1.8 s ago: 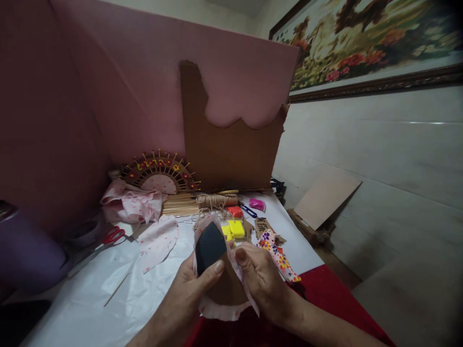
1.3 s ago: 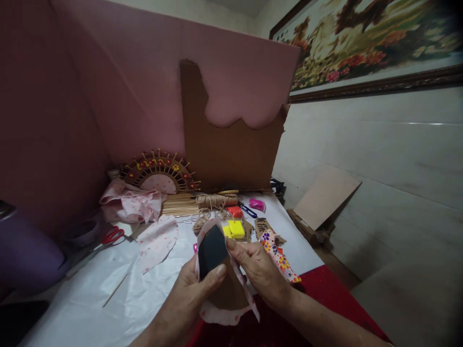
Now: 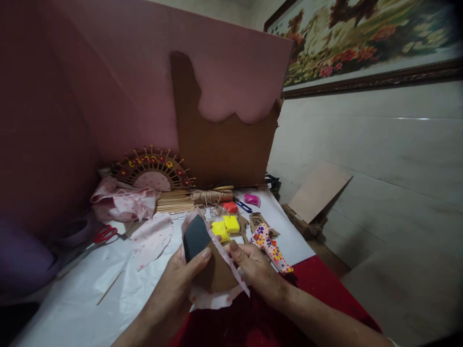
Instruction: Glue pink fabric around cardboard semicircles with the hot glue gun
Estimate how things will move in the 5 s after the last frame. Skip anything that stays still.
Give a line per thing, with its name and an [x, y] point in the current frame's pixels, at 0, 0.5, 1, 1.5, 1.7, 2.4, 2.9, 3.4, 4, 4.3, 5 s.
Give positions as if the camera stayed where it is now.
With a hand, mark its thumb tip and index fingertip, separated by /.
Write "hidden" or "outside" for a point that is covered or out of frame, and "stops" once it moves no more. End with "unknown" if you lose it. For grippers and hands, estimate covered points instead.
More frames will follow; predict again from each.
cardboard semicircle with pink fabric: [211, 262] [205, 259] [202, 256] [203, 257] [204, 257] [201, 255] [194, 251] [198, 252] [206, 255] [237, 251] [255, 242]
floral hot glue gun: [266, 243] [266, 243] [266, 243] [266, 243] [266, 243] [265, 241] [281, 235] [289, 234] [286, 232] [277, 230] [295, 230]
printed cardboard scrap: [258, 222] [258, 222] [258, 222] [258, 222] [258, 222] [258, 222] [265, 215] [265, 234] [267, 238] [258, 238] [271, 236]
left hand: [215, 247]/[215, 232] [212, 242]/[208, 229] [209, 240]/[208, 232] [210, 241]/[205, 228] [211, 242]/[207, 231] [210, 243]/[201, 232] [201, 238]/[195, 228] [204, 241]/[197, 229] [214, 242]/[205, 228] [246, 238]/[235, 223] [257, 234]/[255, 227]
right hand: [227, 244]/[231, 271] [224, 254]/[214, 263] [237, 272]/[238, 271] [234, 265]/[233, 261] [228, 261]/[228, 255] [271, 240]/[270, 237] [278, 237]/[278, 229] [280, 241]/[282, 250] [275, 237]/[278, 248] [268, 233]/[265, 238] [285, 232]/[277, 234]

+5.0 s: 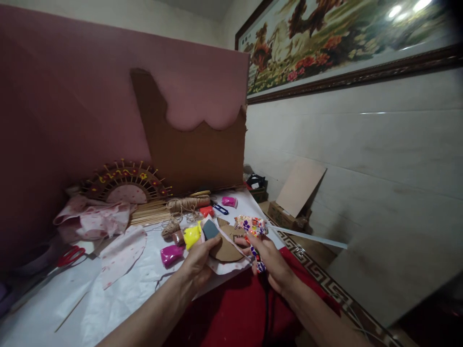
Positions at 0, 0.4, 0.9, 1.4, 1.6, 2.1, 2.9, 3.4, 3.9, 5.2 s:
cardboard semicircle with pink fabric: [223, 245] [225, 243] [191, 245] [153, 250] [147, 250] [152, 255] [158, 257] stops
floral hot glue gun: [252, 228] [301, 228] [249, 233] [223, 234] [220, 241] [203, 270] [205, 264] [202, 268] [202, 263] [206, 265]
printed cardboard scrap: [236, 237] [237, 234] [219, 237] stops
left hand: [224, 236]/[224, 230] [225, 235]/[227, 229] [194, 237]/[195, 228] [155, 239]/[159, 230] [149, 240]/[152, 228] [156, 242]/[159, 236] [161, 247]/[163, 236] [163, 246]/[164, 238] [164, 249]/[167, 239] [165, 249]/[168, 241]
right hand: [247, 231]/[243, 234] [284, 230]/[275, 229] [251, 237]/[243, 242] [226, 241]/[215, 246] [217, 250]/[214, 252] [200, 283]/[207, 313] [200, 274]/[208, 313] [199, 278]/[207, 317] [199, 271]/[206, 311] [203, 274]/[211, 311]

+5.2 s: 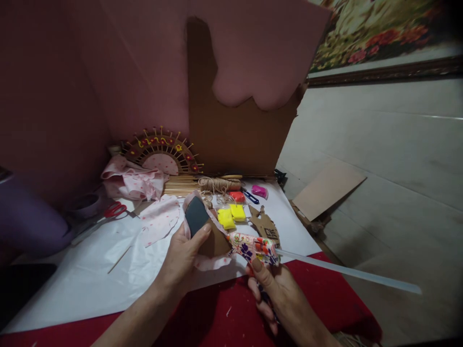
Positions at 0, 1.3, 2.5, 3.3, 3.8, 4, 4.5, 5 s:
cardboard semicircle with pink fabric: [207, 232] [205, 229] [202, 230] [198, 226] [210, 235] [217, 239] stops
floral hot glue gun: [254, 249] [261, 254] [278, 252] [272, 237] [272, 232] stops
left hand: [214, 223]/[212, 216] [211, 220]/[204, 209] [208, 222]/[200, 207] [203, 220]/[199, 208] [217, 223]/[215, 213] [221, 227]/[221, 216] [223, 230]/[222, 220] [224, 231]/[223, 218]
right hand: [253, 257]/[254, 294] [258, 263]/[256, 297] [279, 263]/[269, 288] [277, 248]/[275, 234] [262, 237]/[252, 241] [241, 233]/[240, 242] [236, 238]/[237, 246] [231, 234]/[238, 249]

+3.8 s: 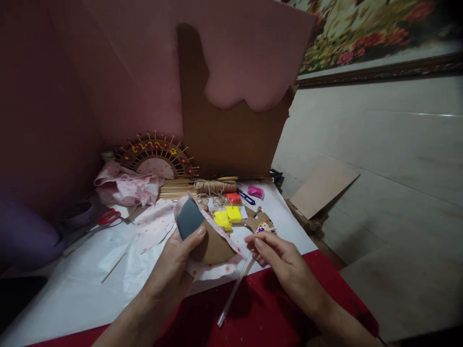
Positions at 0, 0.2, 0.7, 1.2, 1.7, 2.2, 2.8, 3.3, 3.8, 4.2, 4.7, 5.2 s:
cardboard semicircle with pink fabric: [205, 239] [212, 243] [210, 245] [213, 245] [210, 243] [208, 242] [208, 243] [214, 250] [221, 253] [217, 249] stops
left hand: [211, 226]/[210, 217] [215, 231]/[215, 220] [217, 233]/[217, 223] [218, 234]/[218, 221] [215, 231]/[214, 221] [213, 229]/[209, 218] [216, 232]/[212, 221] [221, 235]/[220, 222] [227, 243]/[227, 228] [223, 238]/[222, 225] [220, 236]/[218, 223] [220, 235]/[217, 226]
right hand: [257, 239]/[247, 243] [235, 236]/[235, 245] [230, 241]/[232, 249] [226, 237]/[234, 252] [233, 244]/[232, 253] [239, 243]/[233, 244] [231, 239]/[227, 235] [227, 234]/[226, 229] [224, 223]/[223, 235] [226, 231]/[227, 241] [229, 240]/[222, 240] [229, 244]/[223, 240]

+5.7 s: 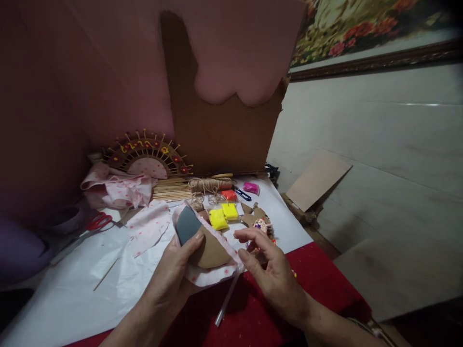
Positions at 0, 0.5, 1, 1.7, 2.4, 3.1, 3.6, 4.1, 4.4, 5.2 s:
cardboard semicircle with pink fabric: [204, 245] [204, 245] [203, 245] [203, 245] [203, 245] [200, 242] [193, 239] [196, 239] [201, 241] [209, 246]
left hand: [211, 234]/[204, 218] [210, 234]/[207, 223] [209, 233]/[210, 227] [206, 234]/[205, 223] [207, 234]/[205, 223] [205, 232]/[201, 219] [199, 229]/[194, 216] [205, 230]/[197, 218] [213, 232]/[199, 220] [218, 235]/[211, 220]
right hand: [243, 249]/[236, 237] [239, 250]/[233, 235] [234, 252]/[229, 235] [238, 257]/[231, 237] [243, 257]/[237, 239] [251, 230]/[246, 230] [262, 184]/[263, 184] [270, 187]/[270, 185] [267, 187]/[266, 182] [267, 193]/[265, 197]

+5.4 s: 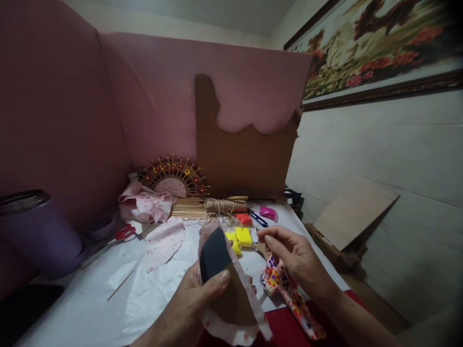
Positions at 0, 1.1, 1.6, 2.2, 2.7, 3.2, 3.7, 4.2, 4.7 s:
cardboard semicircle with pink fabric: [227, 285] [232, 306] [227, 292] [222, 281] [225, 296] [227, 306] [239, 300] [266, 294] [243, 309]
floral hot glue gun: [281, 281] [281, 281] [281, 281] [283, 276] [334, 267] [294, 254] [304, 251] [314, 249] [320, 268]
printed cardboard scrap: [263, 249] [263, 249] [263, 249] [263, 249] [293, 248] [273, 252] [299, 285] stops
left hand: [235, 270]/[240, 256] [232, 303]/[246, 269] [229, 268]/[226, 237] [221, 256]/[219, 242] [228, 269]/[230, 259] [231, 274]/[236, 263] [243, 270]/[241, 257] [263, 267]/[259, 263] [248, 273]/[245, 272]
right hand: [265, 236]/[258, 238] [244, 291]/[242, 320] [277, 253]/[271, 262] [288, 290]/[286, 273] [313, 283]/[315, 286] [293, 268]/[290, 268] unknown

